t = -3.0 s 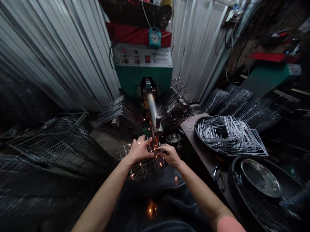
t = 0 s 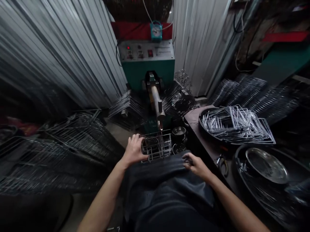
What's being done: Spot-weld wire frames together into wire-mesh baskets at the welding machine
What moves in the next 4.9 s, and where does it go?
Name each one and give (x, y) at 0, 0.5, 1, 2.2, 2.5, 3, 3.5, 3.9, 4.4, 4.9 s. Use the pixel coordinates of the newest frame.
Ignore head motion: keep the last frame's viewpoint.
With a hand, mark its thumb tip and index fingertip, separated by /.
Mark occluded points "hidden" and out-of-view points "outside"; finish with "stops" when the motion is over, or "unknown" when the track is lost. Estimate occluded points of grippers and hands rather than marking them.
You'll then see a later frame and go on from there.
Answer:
wire-mesh basket: (156, 146) (162, 145) (163, 144) (162, 138) (161, 135) (160, 134) (158, 134) (158, 148) (145, 154) (143, 150)
bunch of short wire pieces: (187, 160) (163, 148) (165, 146) (168, 132) (169, 128) (187, 153) (193, 155) (189, 161) (168, 148) (163, 149)
left hand: (147, 155)/(144, 139) (155, 154)/(152, 137) (158, 151)/(155, 135) (158, 137)/(155, 126) (159, 133)/(154, 123) (153, 135)/(142, 122) (151, 136)/(142, 128) (154, 153)/(148, 136) (159, 155)/(159, 138) (156, 153)/(158, 136)
right hand: (185, 164)/(183, 160) (165, 151)/(160, 150) (168, 151)/(162, 149) (169, 136)/(164, 132) (169, 131)/(166, 130) (186, 151)/(184, 148) (193, 151)/(192, 152) (186, 160)/(185, 159) (163, 149)/(165, 149) (162, 153)/(157, 147)

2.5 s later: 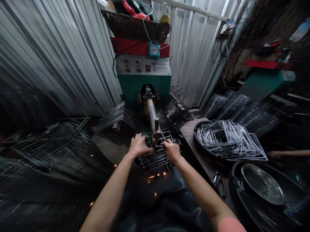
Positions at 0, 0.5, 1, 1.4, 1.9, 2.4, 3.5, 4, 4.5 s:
wire-mesh basket: (155, 151) (154, 150) (151, 150) (152, 169) (137, 177) (135, 171) (137, 165) (139, 162) (142, 158)
bunch of short wire pieces: (164, 144) (182, 171) (190, 174) (186, 182) (163, 169) (157, 170) (158, 161) (158, 153) (175, 181)
left hand: (153, 150)/(148, 138) (146, 151)/(134, 137) (144, 153)/(135, 143) (147, 175)/(141, 154) (152, 178)/(153, 156) (149, 174)/(152, 153) (150, 165)/(152, 147) (152, 157)/(152, 141) (151, 151)/(151, 137)
right hand: (164, 147)/(160, 145) (182, 169)/(180, 165) (189, 170)/(189, 170) (182, 182)/(181, 180) (157, 170)/(160, 170) (156, 175)/(151, 168) (156, 163)/(153, 162) (156, 154)/(153, 153) (171, 181)/(170, 181)

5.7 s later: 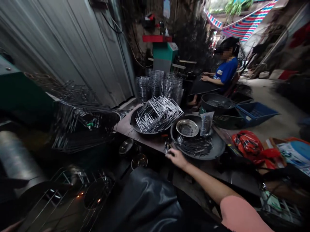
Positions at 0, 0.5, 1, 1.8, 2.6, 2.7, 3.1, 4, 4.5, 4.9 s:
wire-mesh basket: hidden hidden (70, 219) (85, 210) (83, 205) (83, 202) (81, 197) (75, 190) (73, 191) (71, 192)
bunch of short wire pieces: (167, 150) (174, 138) (180, 129) (94, 199) (88, 201) (87, 198) (84, 192) (111, 182) (134, 179) (143, 171)
right hand: (167, 154)/(166, 153) (183, 131)/(185, 130) (178, 130)/(178, 129) (97, 200)/(92, 203) (97, 200)/(88, 206) (96, 199)/(87, 204) (93, 193)/(84, 198) (107, 187)/(107, 182) (130, 178)/(130, 176) (138, 171)/(139, 169)

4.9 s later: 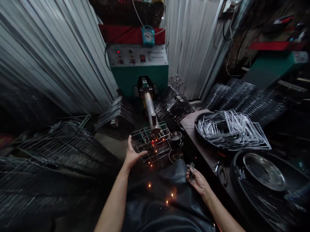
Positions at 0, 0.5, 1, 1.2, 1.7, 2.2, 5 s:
wire-mesh basket: (151, 144) (147, 149) (135, 167) (136, 165) (136, 166) (137, 161) hidden
bunch of short wire pieces: (191, 171) (193, 173) (178, 171) (166, 159) (158, 164) (158, 161) hidden
left hand: (145, 148)/(129, 135) (138, 154)/(128, 144) (149, 167)/(146, 147) (152, 167)/(150, 147) (149, 165)/(150, 147) (148, 165)/(150, 145) unknown
right hand: (188, 168)/(188, 167) (191, 170)/(191, 168) (176, 176)/(173, 170) (162, 165)/(163, 161) (157, 170)/(153, 163) (157, 164)/(153, 163) (250, 183)/(246, 182)

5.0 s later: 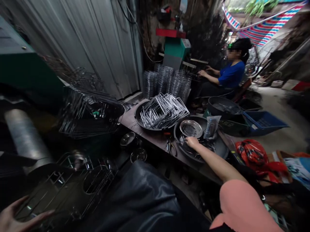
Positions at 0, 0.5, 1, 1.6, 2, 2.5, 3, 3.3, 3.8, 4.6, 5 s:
wire-mesh basket: hidden hidden (72, 200) (81, 196) (85, 190) (86, 185) (84, 184) (85, 184) (81, 174) (80, 170) (80, 186)
bunch of short wire pieces: hidden hidden (141, 164) (79, 201) (84, 192) (87, 186) (86, 180) (86, 181) (100, 166) (136, 168) (136, 178)
right hand: (187, 141)/(185, 141) (187, 136)/(186, 136) (140, 166)/(135, 164) (82, 203)/(78, 201) (92, 195)/(87, 197) (90, 191)/(89, 193) (90, 183)/(86, 185) (87, 182)/(86, 182) (96, 171)/(95, 165) (132, 167)/(133, 164) (132, 180)/(130, 182)

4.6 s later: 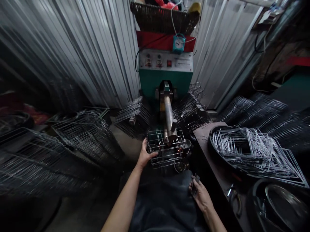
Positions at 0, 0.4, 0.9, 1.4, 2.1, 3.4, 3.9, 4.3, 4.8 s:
wire-mesh basket: (166, 148) (164, 159) (145, 172) (145, 168) (148, 166) (157, 156) (158, 155) (152, 155) (159, 162)
bunch of short wire pieces: (195, 184) (193, 194) (171, 166) (170, 170) (171, 161) (237, 197) (263, 219) (264, 216) (197, 190)
left hand: (158, 151)/(146, 138) (153, 161)/(145, 145) (159, 174)/(161, 153) (158, 171)/(162, 152) (160, 164)/(164, 146) (159, 152)/(157, 134) (149, 154)/(146, 137) (148, 157)/(144, 146) (152, 169)/(149, 150)
right hand: (193, 180)/(192, 177) (190, 192)/(185, 191) (168, 168)/(169, 167) (167, 173)/(164, 168) (168, 164)/(165, 163) (238, 196)/(235, 194) (275, 225)/(269, 230) (275, 230)/(274, 230) (201, 198)/(196, 195)

